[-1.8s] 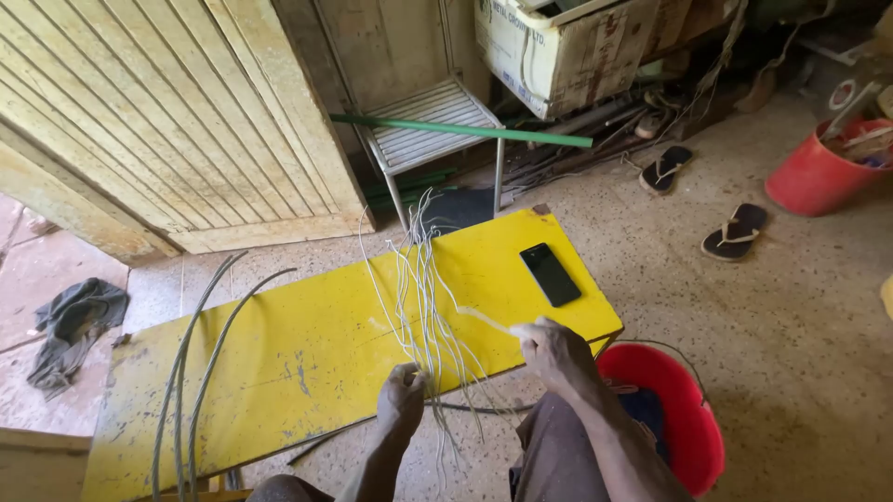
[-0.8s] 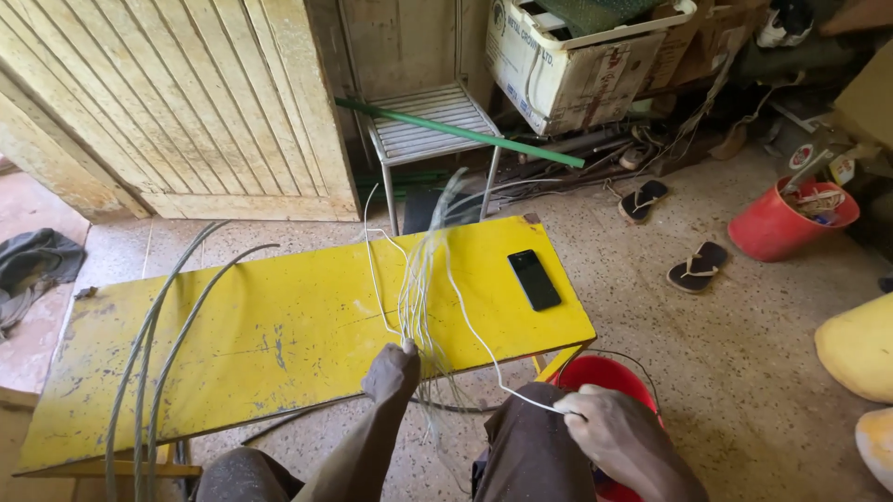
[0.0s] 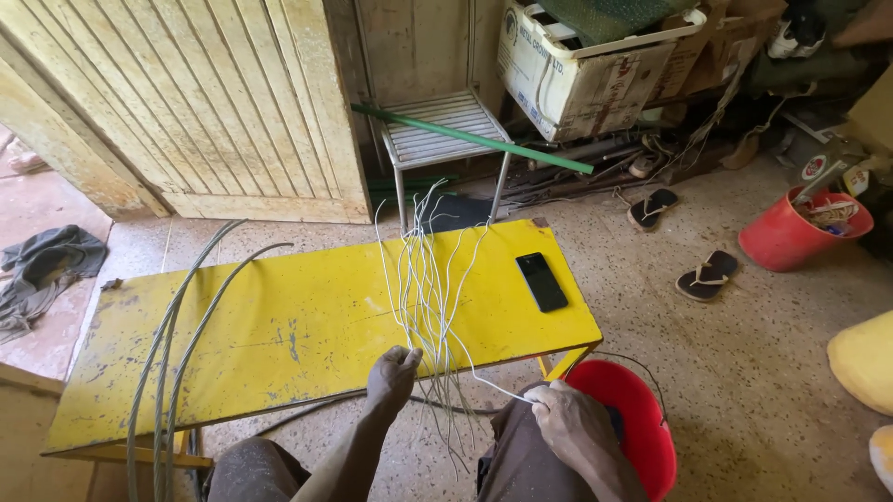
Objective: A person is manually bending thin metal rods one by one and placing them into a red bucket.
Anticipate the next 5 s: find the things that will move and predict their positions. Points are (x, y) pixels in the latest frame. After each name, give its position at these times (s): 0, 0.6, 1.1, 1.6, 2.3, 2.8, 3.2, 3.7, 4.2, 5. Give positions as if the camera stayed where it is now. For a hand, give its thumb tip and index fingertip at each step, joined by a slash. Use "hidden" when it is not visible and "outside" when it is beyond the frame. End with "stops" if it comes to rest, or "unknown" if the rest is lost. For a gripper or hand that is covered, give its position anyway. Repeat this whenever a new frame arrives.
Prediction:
thin metal rod: (448, 328) (451, 333) (454, 334) (453, 337) (453, 347) stops
thin metal rod: hidden hidden (432, 301) (436, 282) (487, 393) (470, 386) (463, 434) (462, 443) (415, 469) (426, 477)
left hand: (418, 350)/(411, 372) (445, 383)/(434, 395) (439, 342)/(444, 353) (424, 352)/(427, 355) (349, 423)/(349, 375) (290, 408)/(322, 387) (340, 428)/(354, 409) (338, 438)/(348, 416) (322, 394)/(345, 380) (339, 397)/(381, 380)
right hand: (539, 401)/(528, 404) (536, 407)/(528, 400) (518, 429)/(515, 420) (526, 419)/(521, 407) (543, 410)/(540, 396) (578, 402)/(573, 418) (501, 443)/(494, 432) (486, 449)/(488, 458) (427, 471)/(425, 487) (437, 477)/outside

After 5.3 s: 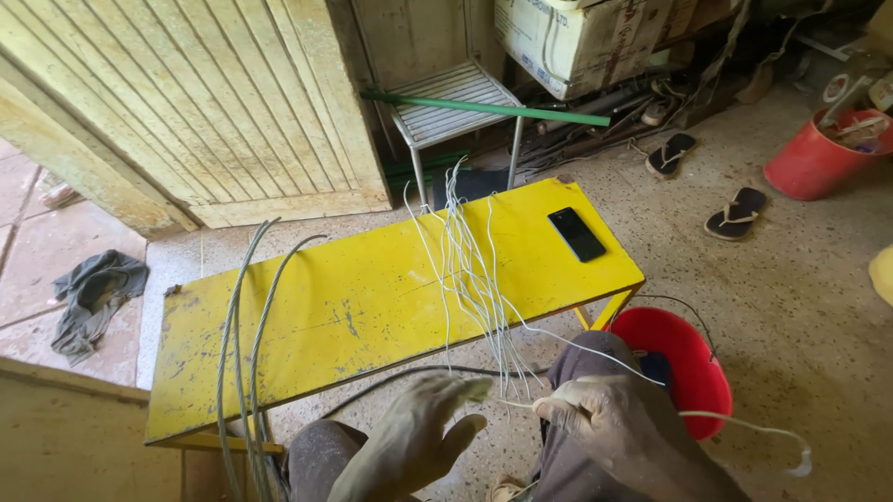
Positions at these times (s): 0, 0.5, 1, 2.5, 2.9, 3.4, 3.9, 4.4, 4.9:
thin metal rod: (534, 406) (510, 414) (489, 369) (502, 310) (473, 347) (455, 426) (457, 433) (460, 443) (469, 429)
left hand: (487, 416)/(490, 382) (461, 440)/(495, 440) (441, 370)/(468, 363) (368, 355)/(376, 346) (335, 333)/(354, 335) (317, 320)/(347, 311) (334, 335)/(367, 338) (357, 348)/(383, 367) (408, 421)/(424, 460)
right hand: (544, 406)/(538, 403) (517, 403)/(526, 407) (496, 367)/(529, 389) (559, 333)/(552, 324) (519, 379)/(516, 374) (494, 447)/(494, 439) (506, 443)/(516, 444) (511, 453)/(518, 454) (493, 408)/(493, 388)

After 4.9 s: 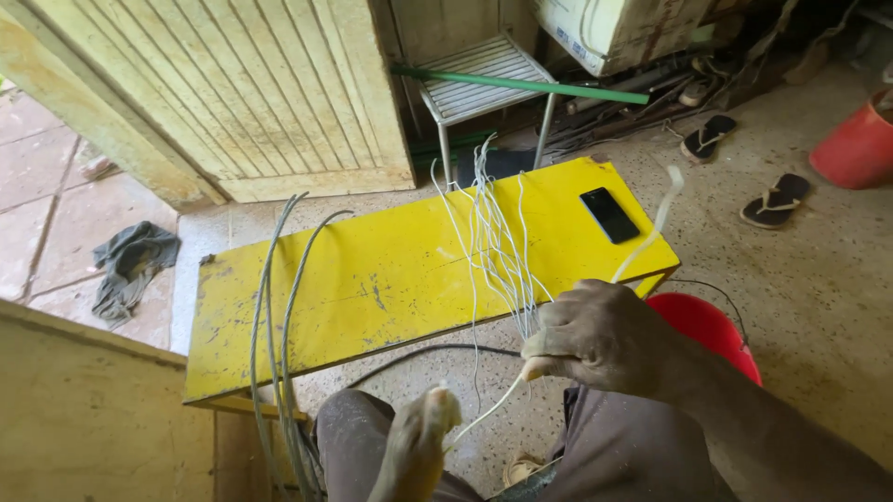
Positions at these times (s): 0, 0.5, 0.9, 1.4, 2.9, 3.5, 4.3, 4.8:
thin metal rod: (500, 402) (488, 371) (461, 346) (425, 350) (457, 332) (417, 341) (443, 342) (408, 335)
left hand: (437, 393)/(453, 431) (470, 410)/(464, 443) (415, 385)/(450, 416) (355, 336)/(446, 310) (440, 363)/(440, 359) (365, 297)/(399, 300) (429, 359)/(434, 369) (351, 294)/(404, 320)
right hand: (528, 381)/(527, 362) (512, 350)/(513, 338) (515, 322)/(554, 344) (492, 356)/(521, 394) (554, 314)/(551, 311) (476, 388)/(489, 410) (532, 325)/(554, 345) (467, 390)/(467, 421)

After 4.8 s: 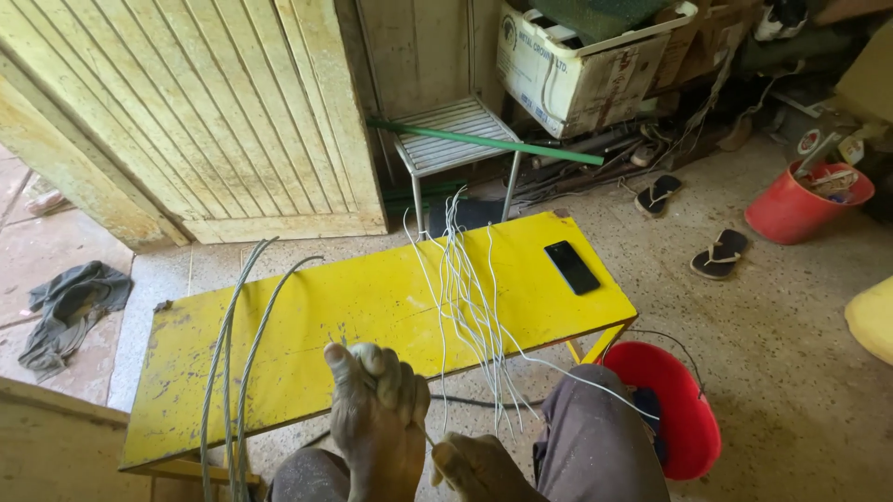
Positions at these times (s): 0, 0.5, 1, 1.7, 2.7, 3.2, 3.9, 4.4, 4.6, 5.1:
thin metal rod: (384, 390) (442, 440) (424, 416) (405, 397) (416, 401) (416, 430) (454, 425) (439, 407) (441, 410) (512, 413)
left hand: (329, 349)/(382, 377) (463, 479)/(451, 430) (416, 433)/(415, 430) (373, 359)/(401, 367) (402, 400)/(435, 413) (378, 399)/(423, 409) (463, 442)/(462, 442) (464, 401)/(460, 419) (473, 409)/(459, 422) (527, 433)/(499, 368)
right hand: (442, 448)/(441, 482) (475, 449)/(497, 468) (502, 384)/(538, 412) (462, 448)/(488, 491) (477, 425)/(461, 440) (441, 464)/(464, 490) (501, 425)/(487, 418) (468, 442)/(455, 427) (509, 416)/(488, 394) (513, 418)/(514, 416)

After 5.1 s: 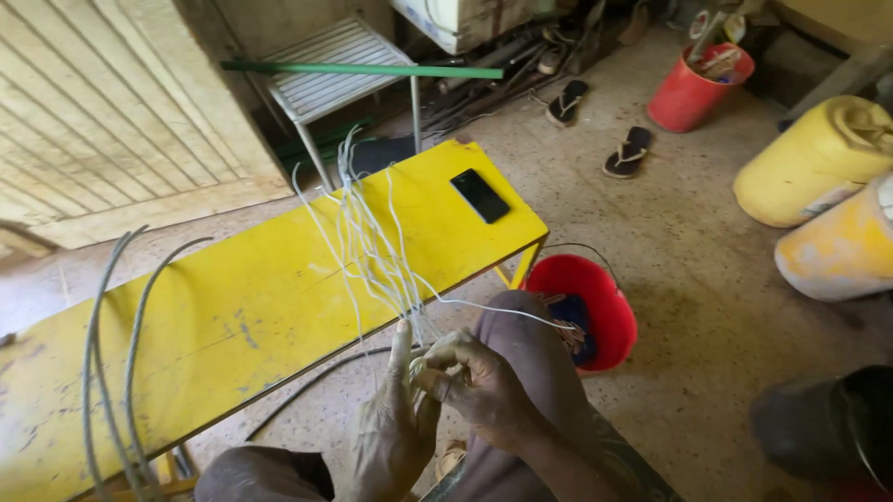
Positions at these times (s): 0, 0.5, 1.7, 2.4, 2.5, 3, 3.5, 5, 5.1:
thin metal rod: (419, 371) (588, 299) hidden hidden hidden hidden hidden hidden hidden
thin metal rod: (352, 296) (352, 296) (290, 285) (286, 274) (264, 283) (257, 302) (381, 358) (400, 394) (400, 397)
left hand: (438, 387)/(399, 328) (430, 406)/(415, 365) (296, 359)/(317, 374) (301, 343)/(322, 349) (277, 364)/(301, 377) (228, 456)/(250, 449) (265, 408)/(330, 381) (290, 356)/(321, 335) (303, 357)/(332, 336)
right hand: (419, 377)/(422, 373) (582, 274)/(593, 266) (454, 357)/(446, 357) (455, 367)/(447, 367) (456, 366)/(449, 367) (406, 335)/(405, 313) (401, 363)/(426, 329) (429, 403)/(424, 378) (430, 409)/(426, 381)

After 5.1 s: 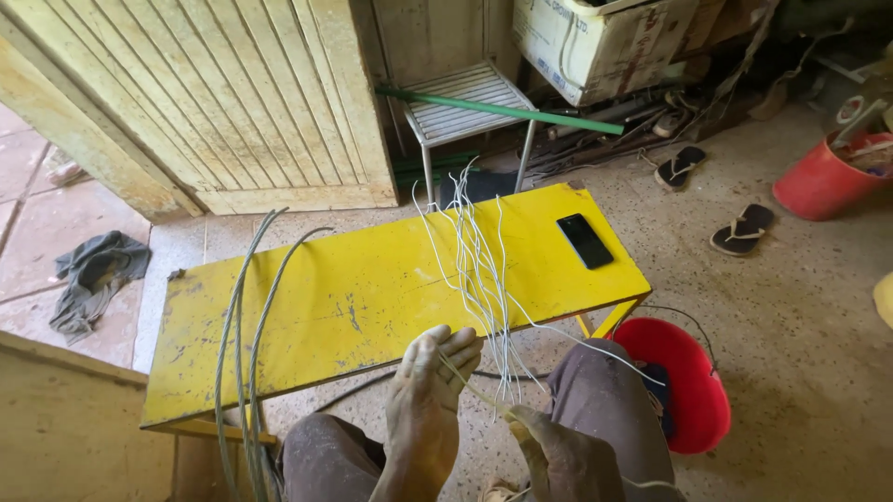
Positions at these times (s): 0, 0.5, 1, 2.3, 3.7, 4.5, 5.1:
thin metal rod: (495, 406) (497, 417) (523, 400) (508, 376) (471, 382) (480, 370) (451, 391)
left hand: (427, 343)/(450, 333) (436, 349)/(451, 342) (460, 422)/(479, 437) (452, 366)/(445, 321) (405, 323)/(440, 331) (437, 399)/(444, 398) (392, 329)/(425, 322)
right hand: (517, 428)/(513, 401) (513, 443)/(510, 415) (553, 401)/(528, 401) (551, 389)/(562, 408) (494, 409)/(517, 436) (540, 372)/(560, 387) (488, 428)/(511, 461)

